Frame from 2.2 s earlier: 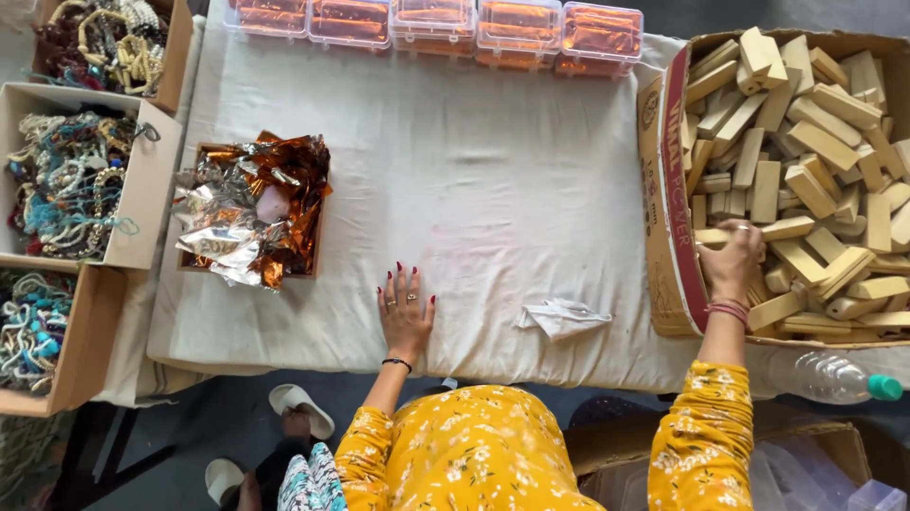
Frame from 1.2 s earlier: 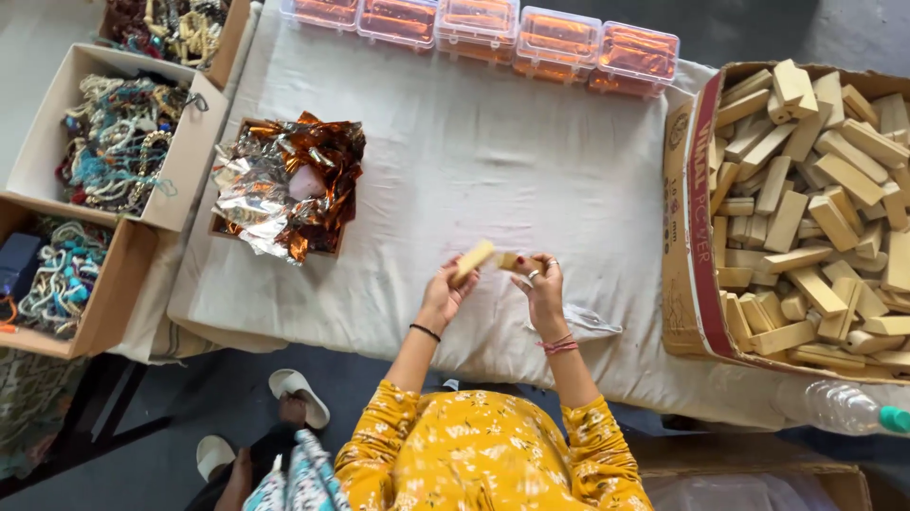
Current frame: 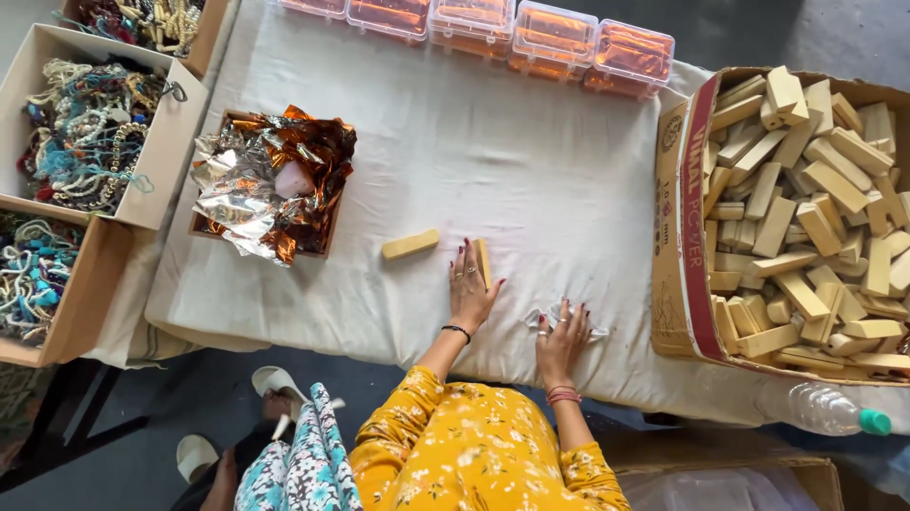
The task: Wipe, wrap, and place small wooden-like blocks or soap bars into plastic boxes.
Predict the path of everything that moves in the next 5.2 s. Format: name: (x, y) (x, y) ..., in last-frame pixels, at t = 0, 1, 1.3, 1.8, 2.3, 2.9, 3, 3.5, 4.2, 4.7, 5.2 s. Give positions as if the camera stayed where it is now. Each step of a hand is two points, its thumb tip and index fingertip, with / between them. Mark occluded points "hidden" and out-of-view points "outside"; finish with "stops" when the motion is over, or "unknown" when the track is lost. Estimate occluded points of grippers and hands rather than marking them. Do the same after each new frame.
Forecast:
pale wooden block: (482, 263) (498, 244) (520, 274) (464, 256) (449, 242) (459, 241) (471, 238) (455, 229) (500, 186) (478, 203) (513, 234)
white wiping cloth: (566, 325) (547, 276) (540, 256) (534, 256) (503, 229) (514, 225) (515, 223) (557, 213) (531, 211) (570, 207) (558, 214)
left hand: (502, 280)/(467, 242) (482, 259)/(504, 250) (512, 265)/(518, 252) (467, 244)/(468, 244) (479, 244)/(469, 237) (484, 243)/(468, 242) (491, 240)/(472, 234) (455, 208)/(453, 205) (478, 200)/(480, 182) (478, 221)/(470, 196) (499, 228)/(508, 217)
right hand: (546, 317)/(567, 298) (490, 267)/(493, 236) (533, 238)/(540, 223) (541, 236)/(513, 226) (506, 246)/(505, 238) (514, 243)/(518, 230) (514, 243)/(531, 214) (529, 234)/(526, 222) (494, 224)/(502, 223) (530, 223)/(539, 209) (530, 223)/(538, 197)

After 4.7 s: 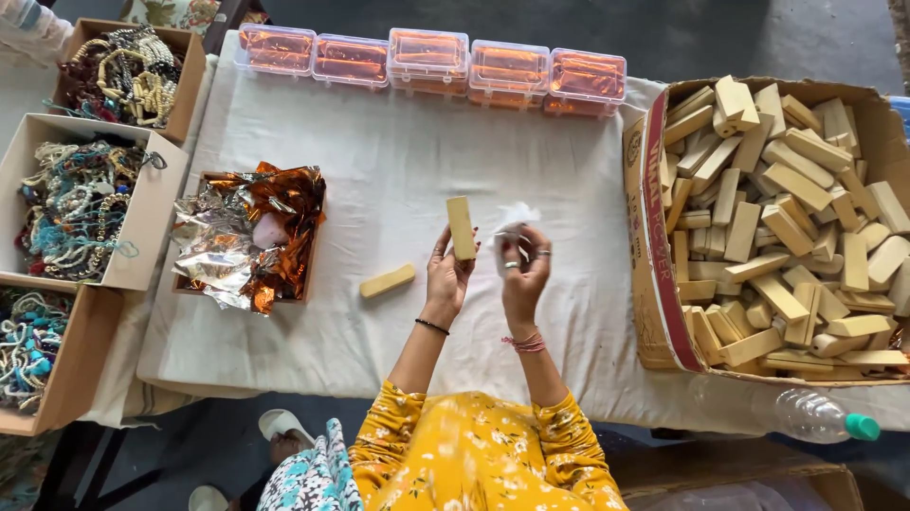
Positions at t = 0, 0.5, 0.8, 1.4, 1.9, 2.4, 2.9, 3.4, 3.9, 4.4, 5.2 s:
pale wooden block: (461, 229) (492, 256) (483, 233) (501, 265) (506, 265) (505, 230) (498, 224) (514, 243) (516, 250) (497, 226) (522, 249)
white wiping cloth: (513, 230) (503, 234) (490, 233) (505, 240) (515, 235) (507, 220) (495, 218) (523, 219) (523, 232) (504, 224) (530, 230)
left hand: (462, 245)/(454, 221) (481, 251)/(490, 240) (481, 241)/(479, 232) (497, 266)/(495, 258) (497, 254)/(489, 245) (509, 238)/(486, 214) (506, 243)/(490, 221) (513, 253)/(505, 238) (508, 269)/(501, 251) (500, 244)/(472, 210) (517, 261)/(507, 258)
right hand: (507, 245)/(515, 230) (508, 244)/(514, 219) (491, 251)/(495, 227) (517, 241)/(506, 233) (531, 226)/(515, 219) (525, 224)/(506, 213) (513, 227)/(493, 214) (530, 221)/(507, 213) (532, 225)/(511, 225) (519, 227)/(506, 229) (545, 220)/(529, 221)

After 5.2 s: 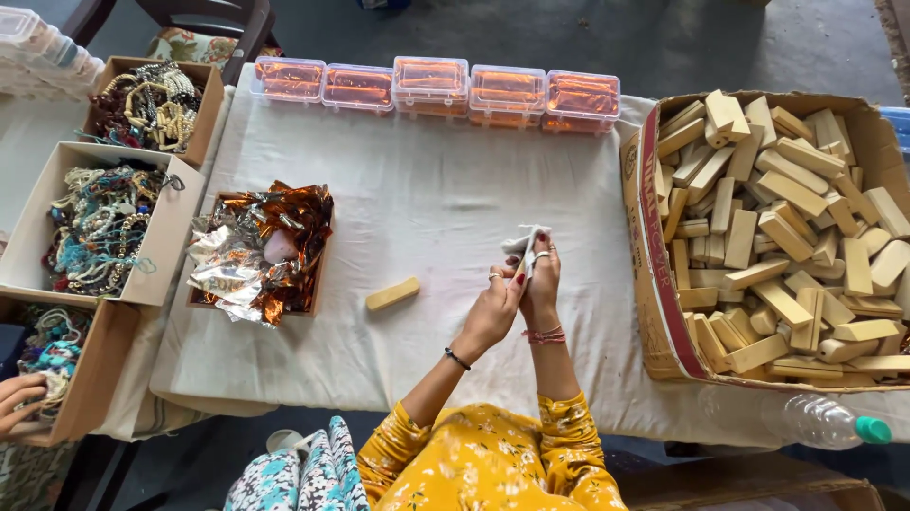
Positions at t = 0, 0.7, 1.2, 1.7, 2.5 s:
pale wooden block: (522, 265) (507, 239) (504, 247) (526, 270) (512, 264)
white wiping cloth: (529, 247) (502, 240) (501, 241) (534, 245) (529, 245)
left hand: (517, 277)/(508, 275) (498, 256)/(499, 284) (500, 269)/(493, 293) (508, 286)/(507, 315) (506, 273)/(502, 286)
right hand: (543, 237)/(528, 238) (533, 237)/(509, 233) (527, 241)/(506, 233) (558, 239)/(531, 234) (547, 242)/(520, 236)

